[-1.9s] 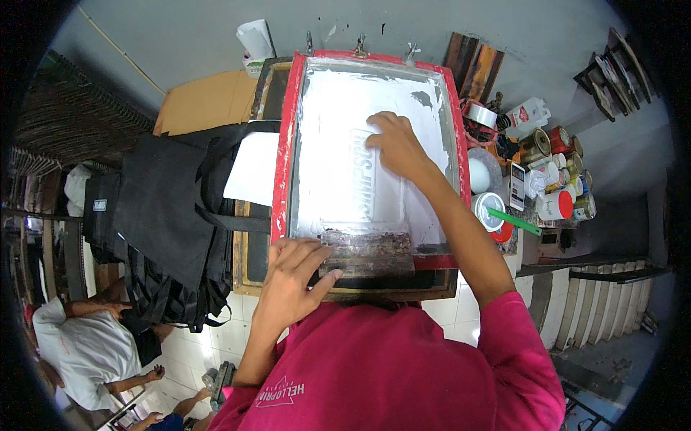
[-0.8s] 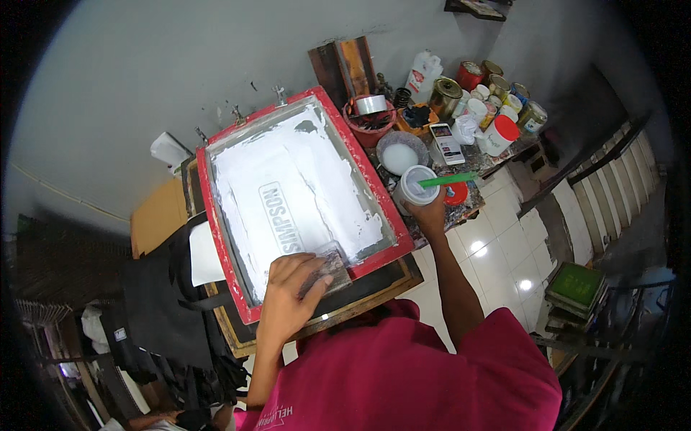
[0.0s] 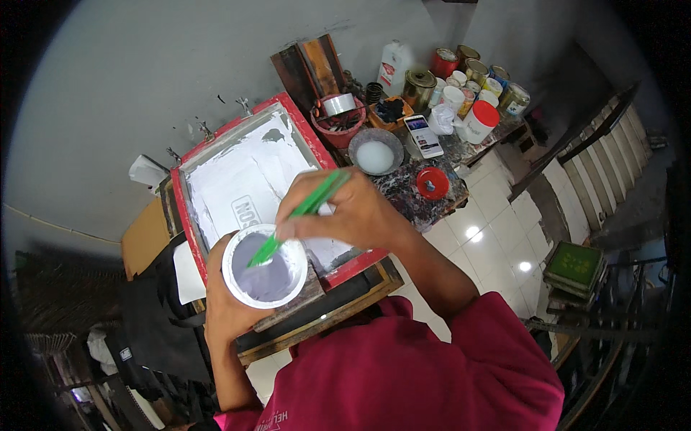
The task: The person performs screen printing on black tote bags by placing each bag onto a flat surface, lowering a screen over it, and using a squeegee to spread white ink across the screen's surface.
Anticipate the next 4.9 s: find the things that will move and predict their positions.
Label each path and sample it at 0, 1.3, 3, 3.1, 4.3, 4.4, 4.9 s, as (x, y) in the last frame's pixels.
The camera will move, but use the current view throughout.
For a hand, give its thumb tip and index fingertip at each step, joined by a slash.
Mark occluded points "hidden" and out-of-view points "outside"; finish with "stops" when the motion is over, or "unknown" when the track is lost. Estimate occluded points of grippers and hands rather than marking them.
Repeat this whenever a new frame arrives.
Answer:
wooden squeegee: (294, 300) (294, 300) (294, 300) (294, 300) (275, 280) (277, 282) (216, 154)
white ink tub: (265, 267) (211, 244) (247, 222) (277, 208) (406, 188) stops
green spatula: (302, 213) (227, 277) (249, 215) (284, 186) (438, 188) stops
left hand: (275, 303)/(228, 235) (216, 247)/(164, 251) (246, 257)/(198, 225) (280, 248)/(226, 207) (257, 307)/(248, 290) (254, 303)/(245, 289) (204, 174)/(199, 164)
right hand: (294, 250)/(271, 214) (257, 249)/(253, 250) (278, 192)/(278, 181) (298, 198)/(301, 158) (339, 251)/(341, 225) (301, 271)/(290, 253) (238, 154)/(233, 143)

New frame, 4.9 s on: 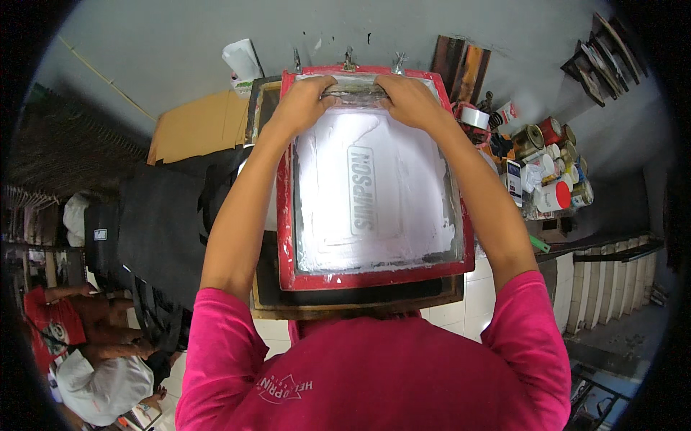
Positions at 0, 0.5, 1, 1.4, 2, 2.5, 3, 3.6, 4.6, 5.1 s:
wooden squeegee: (356, 88) (348, 111) (355, 171) (358, 237) (362, 251) (355, 255) (352, 117) (347, 122) (352, 257) (360, 274)
left hand: (338, 100)/(334, 86) (333, 120)/(330, 106) (338, 176)/(332, 159) (336, 245)/(336, 227) (329, 287)/(283, 242) (322, 287)/(273, 243) (311, 272)/(274, 228) (332, 130)/(325, 115) (331, 263)/(327, 245) (323, 289)/(284, 248)
right hand: (381, 103)/(381, 89) (371, 122)/(380, 109) (374, 175)/(387, 163) (386, 239)/(389, 227) (383, 248)/(397, 233) (383, 249)/(380, 242) (369, 128)/(377, 108) (367, 133)/(379, 120) (379, 253)/(384, 244) (386, 269)/(384, 258)

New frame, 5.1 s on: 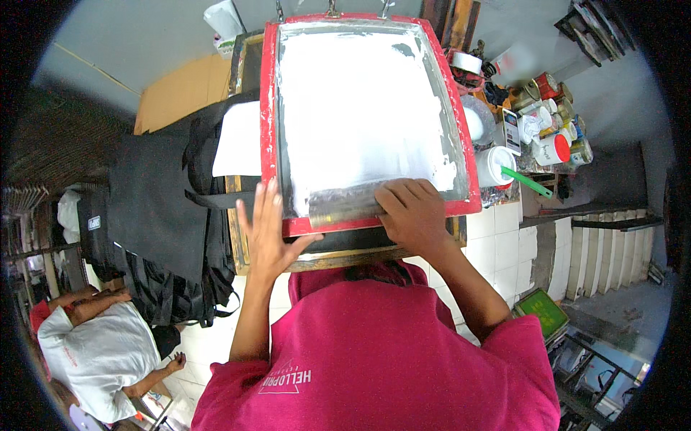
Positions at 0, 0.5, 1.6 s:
wooden squeegee: (354, 203) outside hidden
red-framed printing screen: (365, 119) (370, 42) outside
black tote bag: (351, 241) (347, 171) (153, 225)
left hand: (317, 237)/(271, 189) (280, 189)/(225, 163) (114, 245)/(97, 241)
right hand: (384, 209)/(381, 195) (426, 2)/outside unknown

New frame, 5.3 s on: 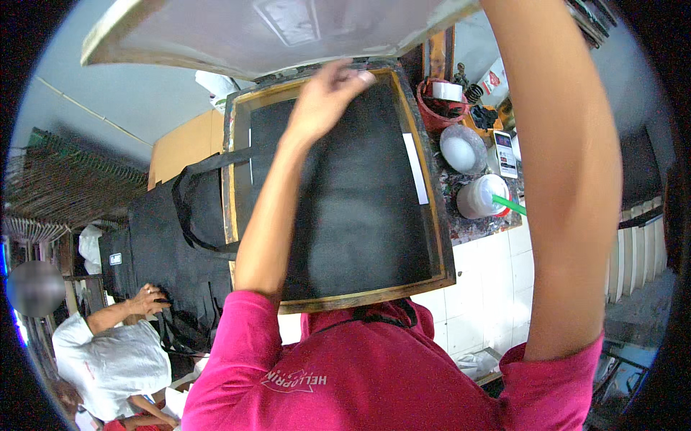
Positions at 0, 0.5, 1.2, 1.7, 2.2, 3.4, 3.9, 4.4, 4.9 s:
wooden squeegee: hidden (335, 213) (312, 119) (297, 104) (308, 127) (332, 252) (250, 80) hidden hidden
red-framed printing screen: hidden (344, 163) (343, 163) (340, 168) (340, 168) (340, 168) (325, 112) (308, 25) outside
black tote bag: (337, 199) (337, 199) (337, 199) (337, 199) (337, 199) (337, 199) (337, 199) (296, 215) (169, 272)
left hand: (370, 84)/(343, 59) (308, 281)/(319, 280) (305, 289)/(321, 282) (283, 137)/(273, 118) (290, 140)/(284, 125) (307, 282)/(265, 241) (254, 239)/(199, 207) (230, 243)/(225, 244) (143, 266)/(127, 251)

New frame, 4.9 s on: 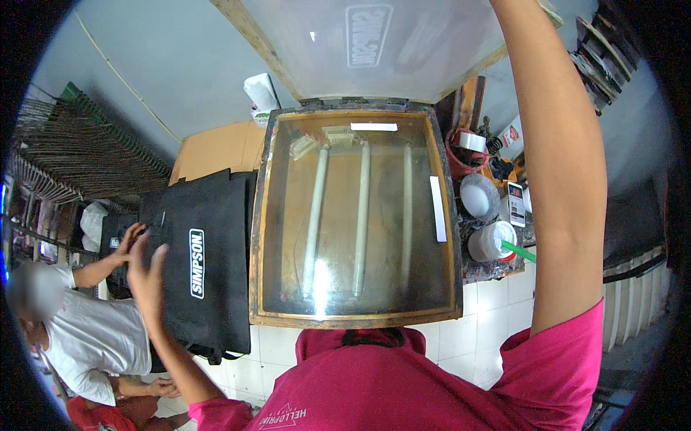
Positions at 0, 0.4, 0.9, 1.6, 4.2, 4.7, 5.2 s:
black tote bag: (197, 264) (167, 237) (167, 237) (167, 237) hidden hidden hidden
black tote bag: hidden hidden hidden hidden (332, 248) (366, 223) (366, 221)
left hand: (162, 253)/(148, 234) (400, 109)/(368, 58) (423, 86)/(387, 35) (427, 84)/(398, 40) (358, 182)/(333, 152) (421, 180)/(402, 138) (424, 178)/(401, 137)

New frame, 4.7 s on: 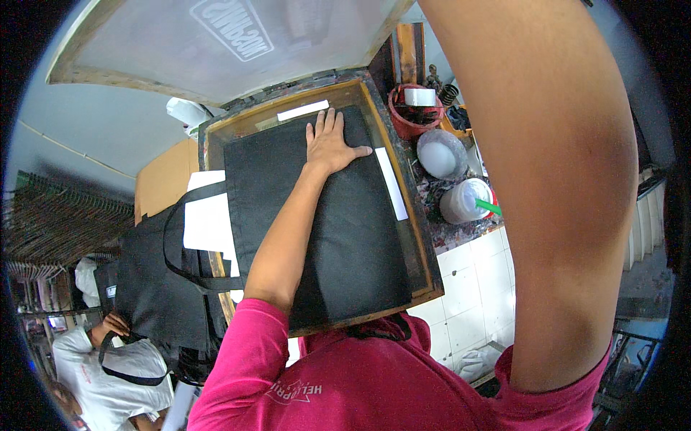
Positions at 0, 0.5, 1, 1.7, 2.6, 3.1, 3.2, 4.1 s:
wooden squeegee: hidden hidden hidden (311, 248) (282, 112) (277, 142) (279, 152) (311, 282)
red-framed printing screen: hidden hidden (254, 53) (320, 184) (317, 191) stops
black tote bag: (318, 215) (320, 213) (306, 312) stops
left hand: (370, 153)/(341, 112) (373, 150)/(339, 111) (325, 100)/(312, 81) (306, 308)/(315, 302) (281, 303)/(297, 295) (261, 157)/(255, 146) (263, 167)/(256, 155) (297, 302)/(283, 280)

